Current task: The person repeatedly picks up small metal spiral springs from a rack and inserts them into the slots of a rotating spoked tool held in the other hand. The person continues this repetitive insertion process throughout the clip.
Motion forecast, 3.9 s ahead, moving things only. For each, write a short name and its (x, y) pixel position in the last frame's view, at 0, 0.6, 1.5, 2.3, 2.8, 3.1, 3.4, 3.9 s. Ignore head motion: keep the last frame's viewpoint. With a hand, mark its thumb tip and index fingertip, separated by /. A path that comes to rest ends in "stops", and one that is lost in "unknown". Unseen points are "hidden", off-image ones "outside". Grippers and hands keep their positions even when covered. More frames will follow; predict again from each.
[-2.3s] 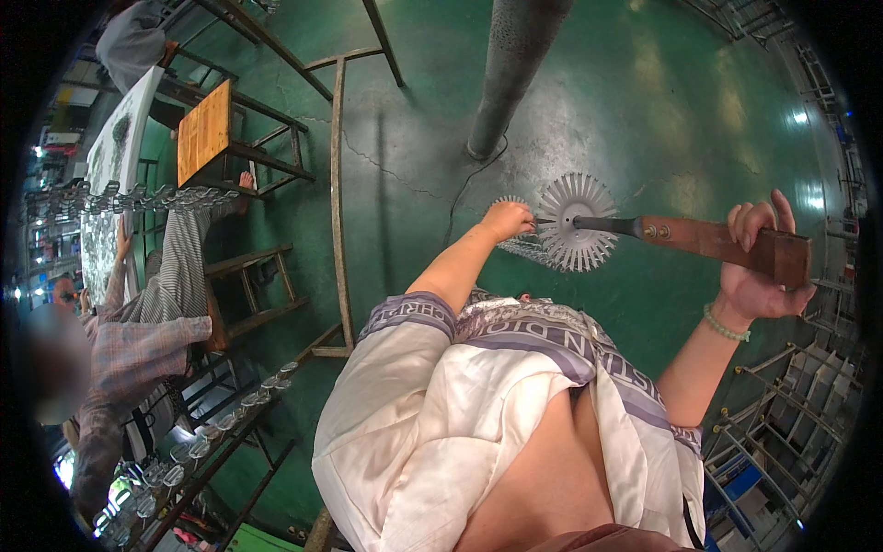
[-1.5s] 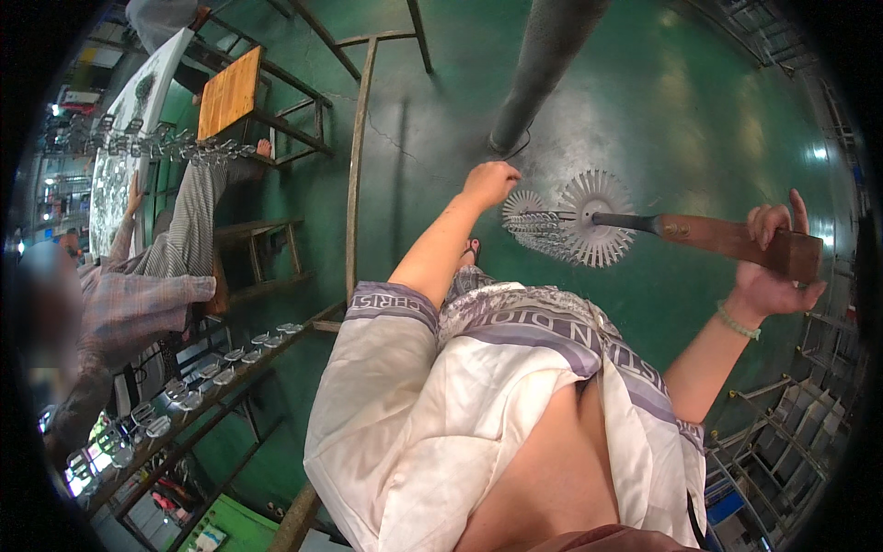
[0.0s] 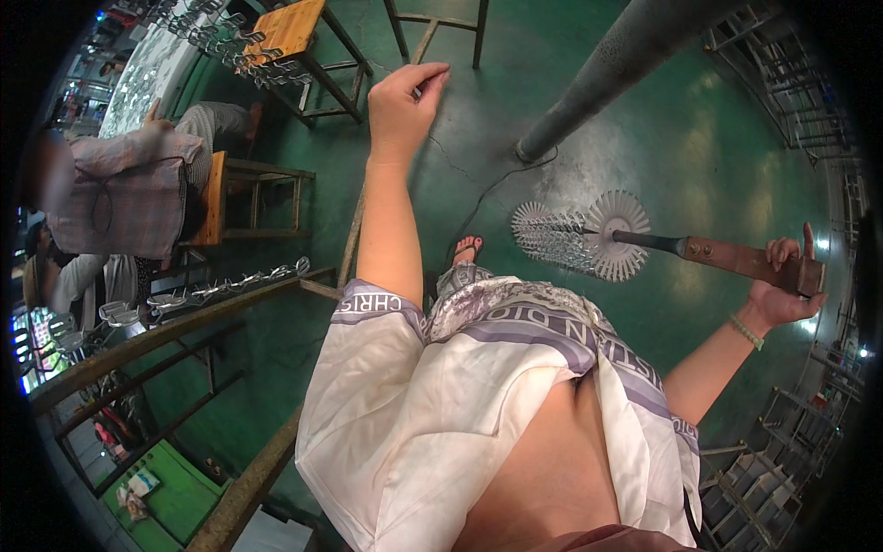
spoked metal hanging rack with rusty handle: (621, 236) (629, 249) (640, 250) (644, 244) (648, 234) (641, 227) (641, 220) (645, 217)
string of small metal parts: hidden hidden (215, 28) (414, 51) (535, 174) (550, 210) (559, 224) (559, 230)
right hand: (826, 296)/(799, 220) (814, 278)/(799, 221) (812, 281)/(798, 227) (816, 288)/(802, 228) (827, 294)/(795, 208) (825, 307)/(794, 214) (822, 319)/(795, 221) (820, 330)/(796, 231)

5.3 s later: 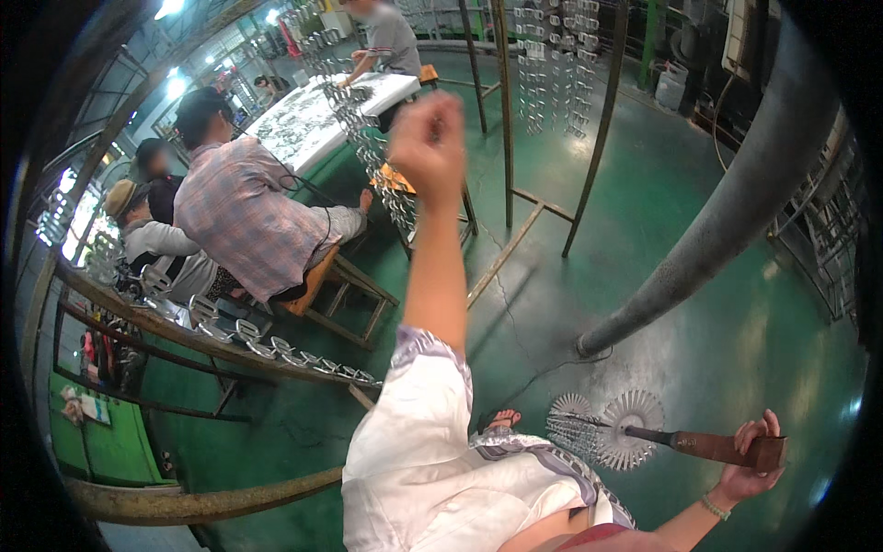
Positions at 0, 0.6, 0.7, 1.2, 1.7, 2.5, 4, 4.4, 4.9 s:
spoked metal hanging rack with rusty handle: (635, 431) (638, 432) (639, 432) (643, 433) (645, 433) (649, 421) (648, 407) (641, 411) (633, 433)
string of small metal parts: hidden (389, 164) (395, 166) (379, 135) (485, 192) (596, 396) (591, 419) hidden hidden
left hand: (459, 105)/(451, 105) outside outside outside (470, 61)/(459, 54) (605, 391)/(605, 385) (589, 420)/(592, 415) (594, 360)/(594, 355) (335, 0)/(311, 3)
right hand: (783, 468)/(770, 412) (783, 460)/(771, 404) (784, 463)/(772, 405) (783, 465)/(772, 408) (787, 467)/(773, 410) (786, 486)/(772, 413) (780, 505)/(772, 421) (781, 493)/(774, 416) (780, 471)/(770, 414)

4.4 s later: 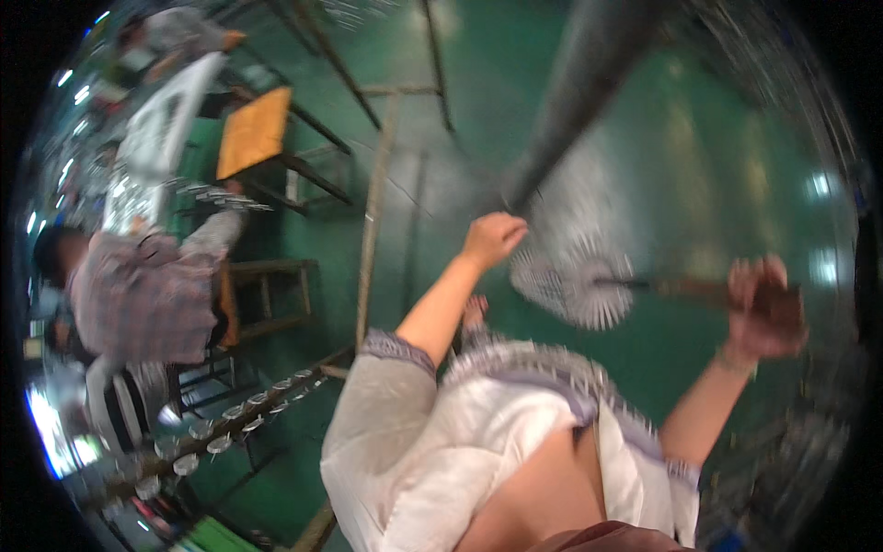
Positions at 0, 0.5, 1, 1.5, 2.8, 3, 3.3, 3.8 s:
spoked metal hanging rack with rusty handle: (603, 282) (605, 313) (610, 315) (610, 313) (611, 295) (606, 291) (605, 286) (605, 280)
string of small metal parts: hidden hidden (195, 195) (180, 187) (499, 226) (529, 242) (543, 269) (542, 283)
right hand: (807, 344)/(769, 250) (798, 318)/(765, 249) (797, 324)/(764, 247) (797, 321)/(765, 249) (812, 333)/(770, 241) (812, 332)/(768, 240) (812, 347)/(771, 251) (808, 363)/(769, 266)

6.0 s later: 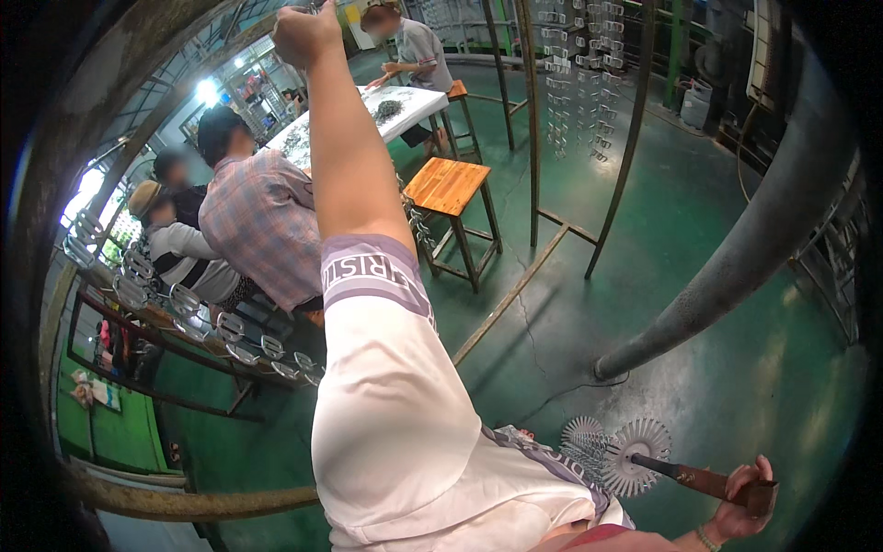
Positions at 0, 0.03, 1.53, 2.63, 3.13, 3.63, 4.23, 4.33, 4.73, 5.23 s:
spoked metal hanging rack with rusty handle: (640, 460) (640, 459) (638, 459) (637, 448) (640, 439) (641, 438) (639, 435) (639, 439) (638, 443) (635, 450)
string of small metal parts: (403, 196) (402, 195) (449, 215) (597, 419) (598, 431) (596, 432) (597, 437) (598, 439) hidden hidden
left hand: (324, 4)/(302, 11) (324, 3)/(302, 10) (397, 57)/(391, 59) (609, 417)/(610, 409) (602, 431)/(606, 423) (599, 432)/(603, 425) (600, 435)/(605, 431) (599, 436)/(605, 432) (607, 415)/(612, 409) (499, 216)/(495, 213)

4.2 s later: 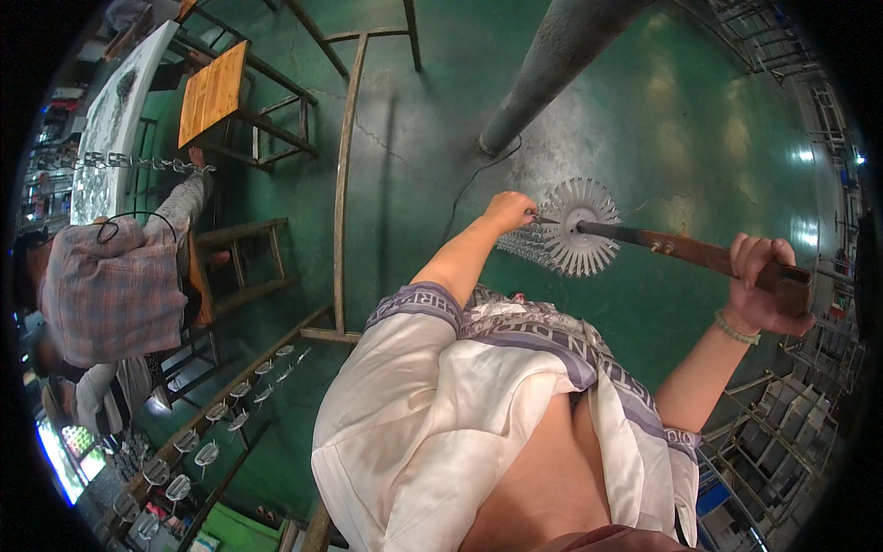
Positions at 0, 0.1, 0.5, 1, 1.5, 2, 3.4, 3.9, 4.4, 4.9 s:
spoked metal hanging rack with rusty handle: (585, 228) (587, 231) (589, 235) (588, 244) (603, 258) (605, 254) (605, 244) (596, 237) (597, 229) (594, 221)
string of small metal parts: hidden hidden hidden hidden (79, 176) (90, 150) (373, 157) (512, 195) (519, 215) (521, 221)
left hand: (530, 220)/(533, 213) (530, 221)/(534, 213) (524, 199)/(526, 189) (198, 90)/(190, 93) unknown
right hand: (808, 348)/(779, 241) (808, 351)/(781, 244) (812, 342)/(782, 232) (811, 300)/(774, 206) (803, 282)/(764, 198) (802, 286)/(766, 200) (806, 308)/(766, 220) (811, 321)/(767, 232) (808, 344)/(770, 250) (808, 346)/(763, 250)

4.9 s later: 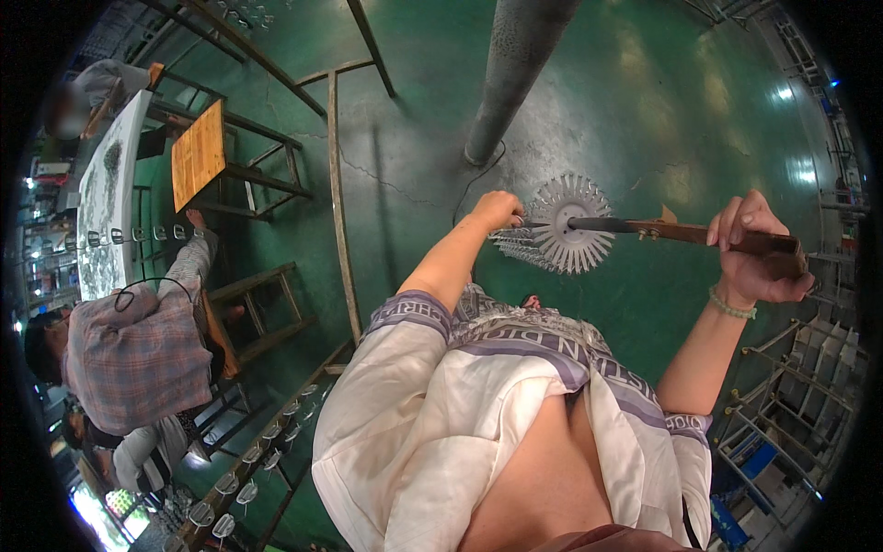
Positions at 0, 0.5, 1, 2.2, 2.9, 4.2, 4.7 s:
spoked metal hanging rack with rusty handle: (577, 224) (575, 223) (572, 251) (574, 257) (580, 246) (570, 209) (567, 202)
string of small metal parts: (145, 233) (145, 233) (145, 233) (117, 217) (265, 175) (515, 223) (518, 228)
left hand: (517, 224)/(518, 214) (518, 217)/(519, 208) (114, 157)/(108, 167) unknown
right hand: (815, 301)/(749, 216) (818, 294)/(748, 207) (809, 280)/(757, 211) (801, 263)/(745, 195) (806, 264)/(747, 191) (816, 285)/(753, 200) (817, 283)/(752, 200)

